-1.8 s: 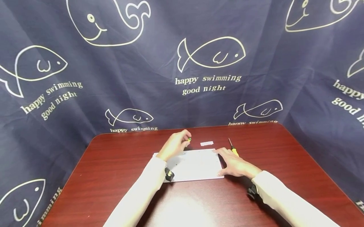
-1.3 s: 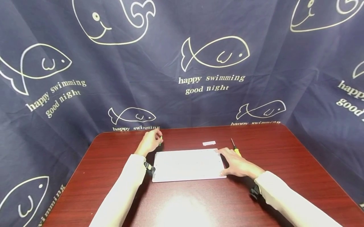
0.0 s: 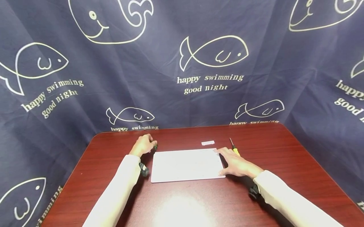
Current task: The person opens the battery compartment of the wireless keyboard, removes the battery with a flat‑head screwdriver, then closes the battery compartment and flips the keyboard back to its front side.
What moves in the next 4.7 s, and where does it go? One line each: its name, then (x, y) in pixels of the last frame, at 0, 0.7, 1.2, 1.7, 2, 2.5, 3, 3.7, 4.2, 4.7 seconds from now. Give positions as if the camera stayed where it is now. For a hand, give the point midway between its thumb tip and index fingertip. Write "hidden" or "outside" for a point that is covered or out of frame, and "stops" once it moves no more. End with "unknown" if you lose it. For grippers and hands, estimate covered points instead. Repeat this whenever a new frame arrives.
left hand: (157, 143) (159, 160) (160, 168) stops
right hand: (220, 163) (220, 162) (220, 162) (216, 145) (212, 143) (211, 142) (210, 148) (210, 150) (210, 152) (208, 159)

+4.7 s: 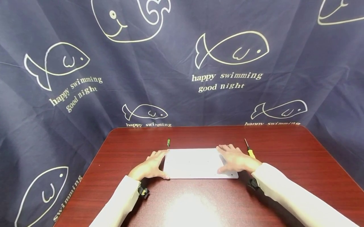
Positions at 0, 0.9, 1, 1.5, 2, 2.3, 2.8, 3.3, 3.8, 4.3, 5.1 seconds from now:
white wireless keyboard: (200, 163) (200, 163) (200, 163) (199, 158) (189, 148) (184, 145) (179, 145) (182, 145) (186, 145) (189, 145) (193, 145)
left hand: (173, 165) (173, 164) (174, 162) (172, 147) (165, 126) (165, 122) (168, 123) (172, 125) (181, 130) (187, 134) (193, 140)
right hand: (221, 160) (210, 164) (210, 164) (210, 160) (202, 154) (199, 155) (189, 157) (191, 151) (192, 138) (195, 130) (197, 126)

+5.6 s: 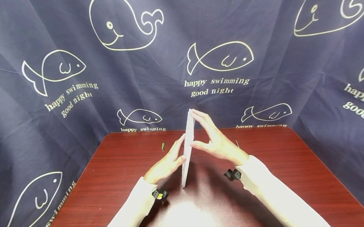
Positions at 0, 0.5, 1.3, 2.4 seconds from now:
white wireless keyboard: (188, 146) (194, 146) (203, 151) (201, 162)
left hand: (189, 146) (192, 154) (189, 160) (177, 154)
right hand: (194, 129) (204, 130) (225, 138) (233, 163)

